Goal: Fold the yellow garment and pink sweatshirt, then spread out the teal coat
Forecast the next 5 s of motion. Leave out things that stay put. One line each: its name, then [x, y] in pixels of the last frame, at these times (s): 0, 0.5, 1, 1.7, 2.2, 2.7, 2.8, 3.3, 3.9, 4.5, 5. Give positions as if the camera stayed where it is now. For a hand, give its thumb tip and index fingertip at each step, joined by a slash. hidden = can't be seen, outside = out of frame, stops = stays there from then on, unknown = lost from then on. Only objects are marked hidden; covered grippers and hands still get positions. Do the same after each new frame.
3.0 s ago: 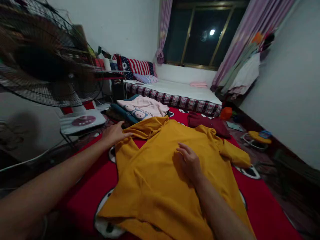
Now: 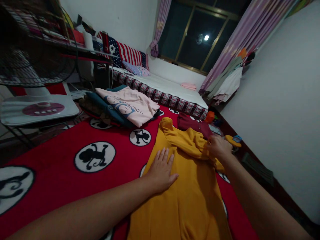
yellow long-sleeved garment: [182, 172] [180, 167] [181, 168] [178, 180] [180, 192] [179, 187] [180, 186] [180, 187] [181, 182] [180, 178] [182, 184]
left hand: [179, 175]/[174, 155] [173, 171]/[173, 171] [174, 172]/[175, 173] [163, 154]/[168, 148] [162, 152]/[169, 147] [167, 160]/[172, 151] [169, 162]/[173, 152] [171, 167]/[172, 155] [173, 168]/[177, 157] stops
right hand: [207, 145]/[207, 143] [168, 125]/[170, 125] [177, 125]/[178, 123] [177, 142]/[171, 139] [175, 190]/[163, 186] [171, 225]/[158, 207] [172, 237]/[157, 216] [191, 167]/[186, 163] [196, 143]/[193, 140] [182, 134]/[181, 134] [224, 140]/[222, 142]

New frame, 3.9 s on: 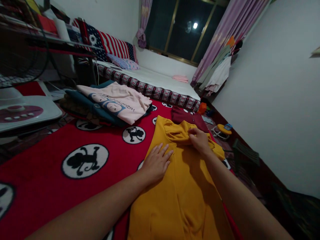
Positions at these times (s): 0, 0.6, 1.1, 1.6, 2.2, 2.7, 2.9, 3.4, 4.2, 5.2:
yellow long-sleeved garment: [179, 173] [177, 170] [180, 175] [178, 179] [174, 174] [176, 173] [174, 170] [173, 166] [170, 168] [175, 174]
left hand: [170, 162]/[173, 151] [170, 162]/[174, 151] [170, 162]/[174, 151] [165, 150]/[168, 144] [155, 142]/[150, 133] [175, 166]/[171, 168] [178, 148]/[177, 152] [170, 124]/[172, 119] [173, 141]/[174, 137] [158, 193]/[161, 196]
right hand: [191, 135]/[187, 132] [177, 128]/[175, 127] [216, 130]/[214, 131] [249, 124]/[247, 118] [200, 144]/[196, 142] [191, 144]/[194, 141] [188, 146]/[191, 142] [189, 145]/[188, 143] [196, 147]/[196, 144] [197, 147]/[195, 145]

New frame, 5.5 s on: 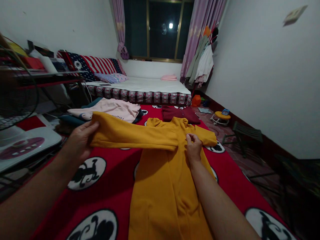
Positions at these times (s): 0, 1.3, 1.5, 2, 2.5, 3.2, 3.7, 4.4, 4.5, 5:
right hand: [188, 135]/[186, 135] [170, 141]/[168, 142] [168, 140]/[166, 144] [160, 145]/[163, 148] [196, 151]/[197, 147] [162, 155]/[156, 151] [165, 190]/[154, 174] [167, 150]/[166, 146] [171, 144]/[167, 135] [175, 143]/[170, 140]

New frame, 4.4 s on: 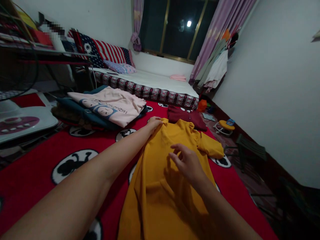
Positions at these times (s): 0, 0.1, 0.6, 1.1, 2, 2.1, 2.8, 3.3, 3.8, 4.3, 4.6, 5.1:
yellow long-sleeved garment: [169, 173] [168, 171] [168, 167] [166, 172] [171, 185] [171, 185] [171, 183] [170, 185] [170, 185] [171, 184] [170, 174] [170, 174]
left hand: [164, 123]/[162, 119] [165, 123]/[163, 117] [164, 119]/[166, 118] [158, 142]/[165, 146] [143, 195]/[147, 194] [140, 200]/[146, 200] [131, 201]/[138, 205] [142, 237]/[154, 236] [148, 190]/[146, 166] [149, 176]/[155, 160] [154, 167]/[162, 161] [167, 168]/[167, 152]
right hand: [171, 157]/[169, 152] [175, 149]/[171, 139] [178, 149]/[173, 145] [177, 148]/[172, 145] [168, 209]/[157, 205] [167, 215]/[159, 212] [159, 215]/[153, 213] [167, 212]/[162, 214] [171, 191]/[171, 175] [170, 189]/[166, 176] [176, 178]/[175, 163] [172, 135]/[169, 137]

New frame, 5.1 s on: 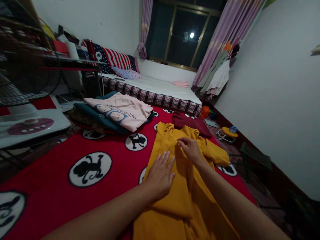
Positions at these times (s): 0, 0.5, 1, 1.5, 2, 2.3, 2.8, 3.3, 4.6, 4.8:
yellow long-sleeved garment: [180, 175] [178, 172] [179, 171] [181, 171] [184, 174] [183, 183] [183, 183] [183, 183] [181, 188] [181, 191]
left hand: [175, 173]/[174, 158] [176, 174]/[175, 158] [177, 174]/[173, 159] [177, 173]/[173, 159] [176, 173]/[174, 158] [174, 173]/[174, 157] [175, 173]/[173, 157] [179, 173]/[175, 159] [182, 172]/[191, 169] [183, 176]/[191, 177]
right hand: [179, 142]/[176, 143] [169, 129]/[168, 127] [162, 125]/[162, 122] [159, 125]/[162, 123] [162, 125]/[163, 119] [176, 175]/[173, 168] outside outside [214, 117]/[211, 115] [194, 146]/[192, 142]

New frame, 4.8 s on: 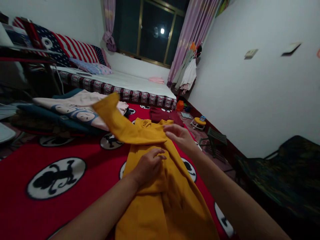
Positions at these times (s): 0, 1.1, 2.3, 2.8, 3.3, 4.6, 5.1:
yellow long-sleeved garment: [159, 173] [152, 174] [149, 161] [149, 159] [149, 158] [146, 167] [145, 166]
left hand: [160, 161]/[166, 160] [139, 119]/[143, 118] [141, 128]/[140, 127] [141, 135]/[140, 137] [130, 130]/[129, 130] [114, 137]/[118, 129] [112, 141]/[108, 142]
right hand: [165, 133]/[163, 131] [185, 187]/[178, 179] [178, 128]/[176, 123] [168, 126]/[164, 125] [161, 123]/[166, 122] [145, 141]/[148, 133] [147, 140]/[148, 134]

